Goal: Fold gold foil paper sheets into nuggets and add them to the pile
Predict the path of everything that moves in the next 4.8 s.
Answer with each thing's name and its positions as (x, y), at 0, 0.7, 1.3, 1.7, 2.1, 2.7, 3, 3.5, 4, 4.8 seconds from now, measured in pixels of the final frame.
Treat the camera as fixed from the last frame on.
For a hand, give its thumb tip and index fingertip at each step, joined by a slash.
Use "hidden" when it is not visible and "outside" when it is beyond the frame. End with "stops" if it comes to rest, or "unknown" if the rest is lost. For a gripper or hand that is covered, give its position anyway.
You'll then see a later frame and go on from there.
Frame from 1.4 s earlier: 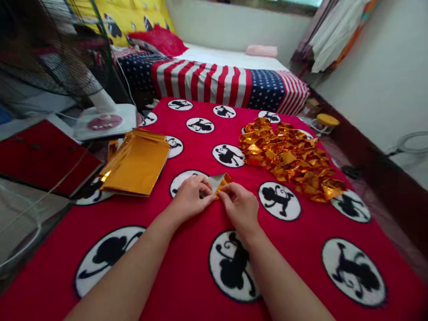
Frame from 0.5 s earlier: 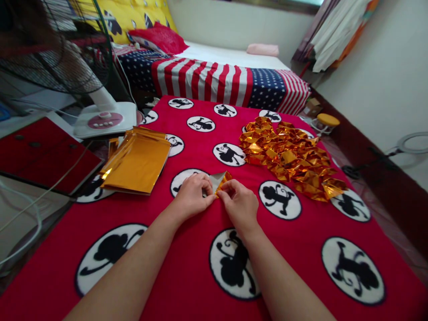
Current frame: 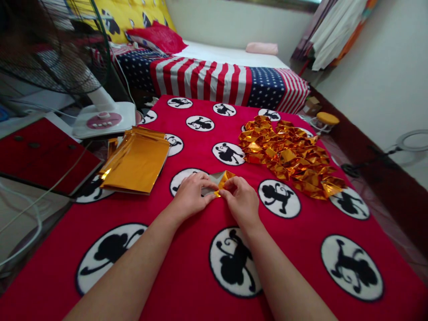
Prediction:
small folded gold foil paper: (221, 182) (222, 182) (217, 183) (213, 184) (211, 188) (212, 183) (212, 183) (212, 181) (210, 186) (214, 184)
left hand: (216, 194)/(218, 190) (213, 196)/(219, 189) (207, 180)/(206, 171) (209, 194)/(213, 181) (213, 191)/(211, 199) (211, 195)/(216, 198) (210, 195)/(216, 196) (209, 195)/(216, 196) (205, 204)/(212, 206) (206, 198)/(212, 200)
right hand: (225, 190)/(227, 189) (226, 193)/(225, 192) (224, 193)/(216, 193) (223, 193)/(217, 192) (223, 192)/(217, 194) (219, 194)/(221, 194) (219, 195)/(221, 197) (218, 200)/(220, 203) (218, 208)/(217, 202) (218, 207)/(215, 203)

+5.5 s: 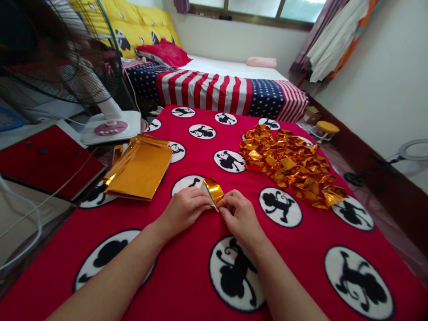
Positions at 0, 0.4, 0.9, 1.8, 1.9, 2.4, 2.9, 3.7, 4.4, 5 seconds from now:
left hand: (210, 205)/(213, 207) (209, 203)/(210, 207) (209, 203)/(209, 207) (208, 203)/(208, 207) (208, 202)/(207, 207) (209, 203)/(212, 198) (211, 202)/(215, 202) (211, 201)/(215, 202) (201, 194)/(208, 193) (194, 195)/(204, 196)
right hand: (224, 208)/(217, 210) (223, 208)/(218, 209) (222, 208)/(218, 210) (220, 209)/(218, 209) (220, 210)/(219, 210) (220, 209)/(216, 205) (220, 209)/(215, 205) (222, 210)/(218, 204) (221, 209)/(215, 207) (231, 201)/(221, 200)

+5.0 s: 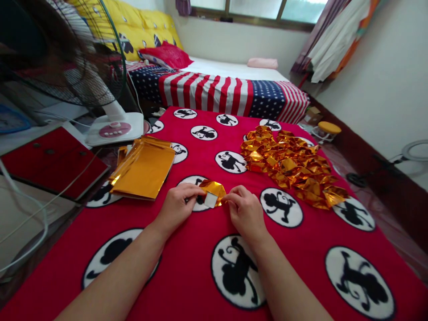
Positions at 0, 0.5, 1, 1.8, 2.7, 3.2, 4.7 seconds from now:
left hand: (197, 195)/(206, 196) (198, 197)/(209, 200) (199, 200)/(210, 200) (206, 198)/(211, 197) (208, 196)/(207, 196) (209, 195)/(208, 197) (212, 200)/(206, 200)
right hand: (233, 201)/(223, 201) (224, 203)/(222, 203) (223, 203)/(221, 203) (226, 199)/(223, 201) (227, 203)/(228, 209) (227, 202)/(228, 208) (228, 198)/(229, 205)

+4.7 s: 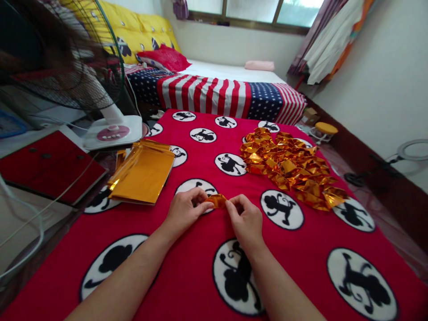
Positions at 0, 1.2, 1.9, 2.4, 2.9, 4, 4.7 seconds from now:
left hand: (213, 204)/(207, 203) (213, 202)/(211, 205) (212, 201)/(209, 194) (211, 201)/(210, 204) (210, 196)/(209, 198) (211, 194)/(210, 197) (219, 201)/(219, 200)
right hand: (228, 202)/(229, 208) (227, 202)/(224, 204) (226, 204)/(229, 199) (227, 203)/(228, 206) (223, 198)/(225, 201) (225, 197)/(225, 202) (222, 201)/(221, 207)

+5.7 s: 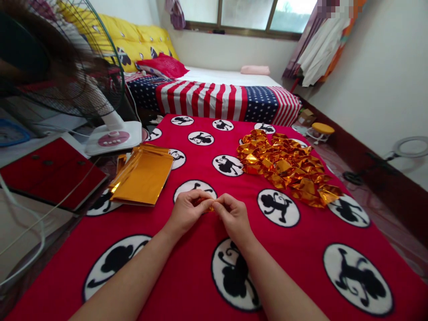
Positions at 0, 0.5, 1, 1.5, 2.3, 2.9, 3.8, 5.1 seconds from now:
small folded gold foil paper: (211, 207) (215, 202) (213, 209) (219, 203) (218, 210) (219, 215) (213, 201) (213, 198)
left hand: (215, 201)/(213, 201) (214, 199)/(212, 199) (216, 202)/(211, 208) (211, 199)/(208, 207) (213, 203)/(208, 213) (219, 209)/(213, 220) (209, 195)/(211, 207) (212, 196)/(211, 196)
right hand: (213, 203)/(215, 210) (221, 199)/(223, 210) (217, 202)/(216, 208) (227, 196)/(226, 204) (220, 201)/(221, 207) (217, 204)/(219, 211) (221, 198)/(220, 204) (225, 195)/(224, 200)

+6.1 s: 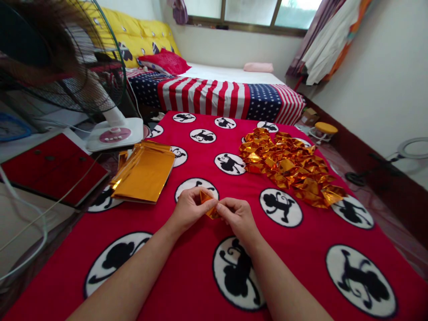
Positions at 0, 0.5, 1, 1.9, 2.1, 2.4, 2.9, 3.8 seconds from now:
small folded gold foil paper: (209, 204) (210, 204) (212, 192) (210, 192) (210, 192) (211, 196) (217, 197) (216, 197)
left hand: (219, 202)/(214, 202) (207, 187)/(209, 200) (199, 182)/(210, 184) (205, 188)/(212, 185) (204, 189)/(212, 185) (205, 197)/(214, 186) (210, 198)/(219, 190) (204, 196)/(202, 202)
right hand: (216, 204)/(216, 215) (219, 202)/(217, 211) (226, 197)/(221, 195) (223, 198)/(218, 197) (223, 198)/(219, 197) (223, 200)/(218, 197) (228, 200)/(222, 194) (230, 194)/(230, 202)

